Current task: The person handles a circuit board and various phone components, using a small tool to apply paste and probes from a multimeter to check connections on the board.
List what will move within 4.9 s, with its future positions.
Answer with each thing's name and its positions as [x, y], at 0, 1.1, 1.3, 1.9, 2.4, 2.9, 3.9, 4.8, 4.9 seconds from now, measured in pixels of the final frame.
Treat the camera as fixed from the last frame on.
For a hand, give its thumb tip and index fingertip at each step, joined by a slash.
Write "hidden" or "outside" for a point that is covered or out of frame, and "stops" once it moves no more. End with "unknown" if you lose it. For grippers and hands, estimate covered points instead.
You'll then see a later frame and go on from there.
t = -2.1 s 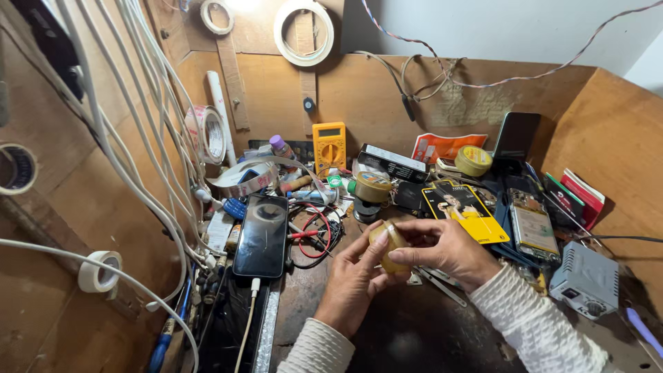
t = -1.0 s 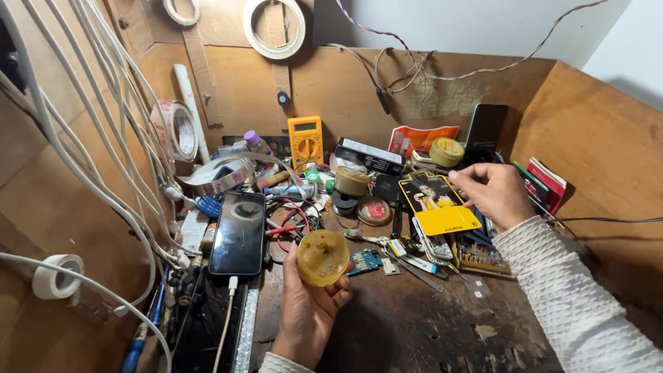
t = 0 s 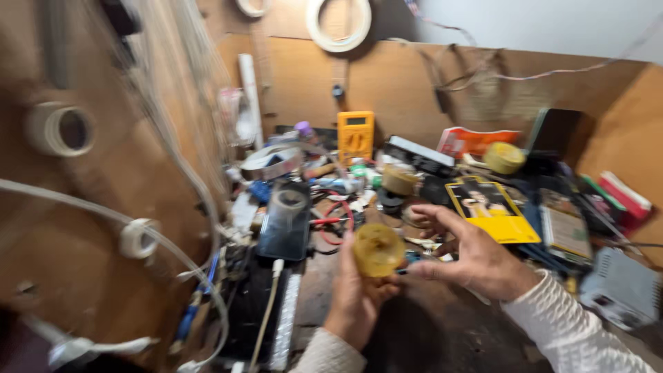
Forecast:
yellow flux paste jar: [378, 250] [358, 245] [358, 245] [358, 245] [358, 245] [358, 245] [356, 241] stops
small blue-handled screwdriver: [194, 306] [194, 306] [194, 306] hidden hidden [399, 224] [400, 246] [379, 243] [379, 243]
left hand: [342, 236]/[382, 238] [262, 307]/[246, 271] [225, 343]/[206, 290] [202, 324]/[198, 316] [245, 343]/[236, 323] [373, 279]/[366, 264] [375, 256]/[342, 218] [372, 255]/[333, 212] [371, 254]/[332, 213]
right hand: [415, 272]/[411, 214] [309, 280]/[312, 249] [263, 315]/[264, 292] [246, 336]/[248, 317] [262, 304]/[260, 289] [389, 220]/[377, 214] [399, 254]/[402, 246] [368, 245]/[371, 236] [368, 247]/[372, 237]

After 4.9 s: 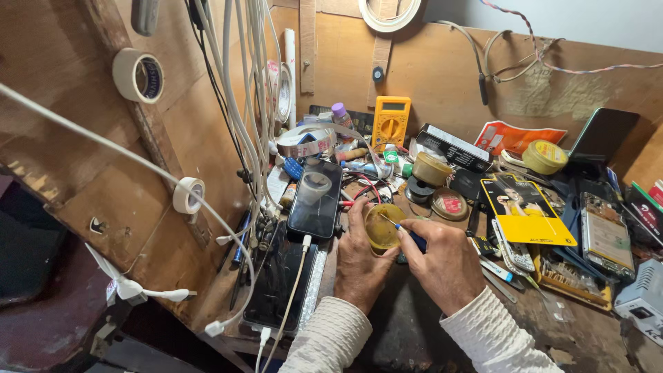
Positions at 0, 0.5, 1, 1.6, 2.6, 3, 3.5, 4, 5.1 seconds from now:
yellow flux paste jar: [384, 226] [387, 226] [389, 228] [386, 227] [407, 203] stops
small blue-handled screwdriver: [406, 232] [412, 237] [414, 236] [430, 237] [479, 286] [453, 275] [444, 275] [444, 276] [443, 281]
left hand: [399, 241]/[364, 196] [401, 245]/[364, 195] [403, 246]/[372, 195] [402, 247]/[369, 194] [404, 220]/[399, 182] [409, 265]/[394, 219] [408, 258]/[391, 217] [407, 257]/[392, 219] [406, 263]/[391, 224]
right hand: [399, 232]/[402, 224] [407, 240]/[407, 231] [408, 237]/[409, 226] [432, 242]/[429, 231] [484, 290]/[476, 282] [449, 275]/[449, 268] [440, 278]/[441, 265] stops

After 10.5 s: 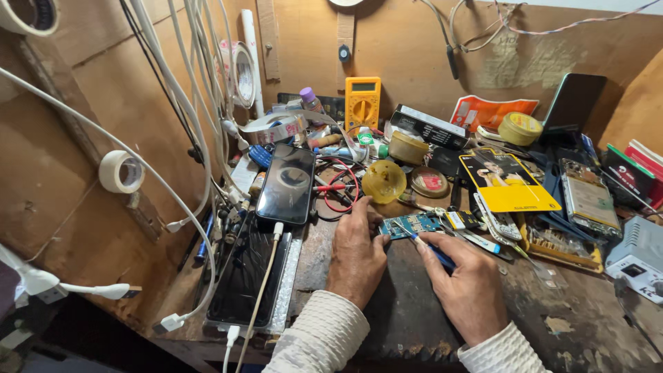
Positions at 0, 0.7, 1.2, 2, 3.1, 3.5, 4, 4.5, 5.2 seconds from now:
small blue-handled screwdriver: [424, 245] [423, 246] [426, 247] [422, 246] [425, 244] [431, 251] [431, 252] [428, 254] [440, 249]
right hand: [423, 248]/[425, 236] [424, 251]/[425, 238] [426, 251]/[427, 239] [424, 252]/[425, 238] [427, 248]/[429, 235] [433, 253]/[437, 241] [431, 256]/[434, 243] [432, 264]/[431, 246] [438, 252]/[441, 240]

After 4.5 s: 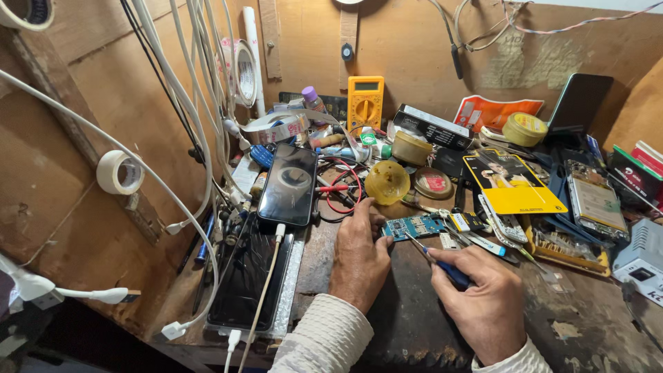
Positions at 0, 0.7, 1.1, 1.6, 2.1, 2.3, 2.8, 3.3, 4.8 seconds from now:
small blue-handled screwdriver: [434, 258] [446, 253] [452, 246] [442, 244] [441, 247] [447, 244] [440, 245] [446, 246] [436, 246]
right hand: [438, 268]/[436, 250] [444, 256]/[448, 244] [449, 250]/[452, 241] [444, 251]/[447, 237] [444, 251]/[447, 239] [447, 251]/[450, 240] [443, 249]/[447, 237] [446, 251]/[450, 240] [440, 251]/[442, 237]

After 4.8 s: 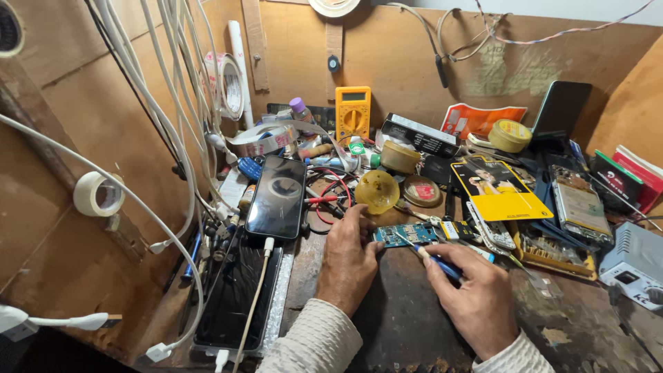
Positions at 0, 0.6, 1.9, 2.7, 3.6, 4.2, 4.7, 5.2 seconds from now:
yellow flux paste jar: [377, 191] [377, 191] [377, 191] [377, 191] [377, 191] [377, 191] [389, 190] [434, 181]
small blue-handled screwdriver: [427, 256] [423, 255] [426, 263] [426, 255] [430, 252] [448, 253] [438, 261] [441, 261]
left hand: [379, 244]/[366, 208] [380, 245]/[366, 208] [379, 244]/[366, 209] [374, 245]/[366, 205] [382, 247]/[365, 206] [392, 249]/[363, 208] [400, 208]/[372, 161] [442, 205]/[418, 170]
right hand: [430, 261]/[432, 247] [427, 260]/[428, 247] [430, 266]/[432, 253] [432, 264]/[436, 247] [432, 259]/[435, 246] [449, 253]/[456, 244] [443, 253]/[455, 253] [451, 251]/[459, 248]

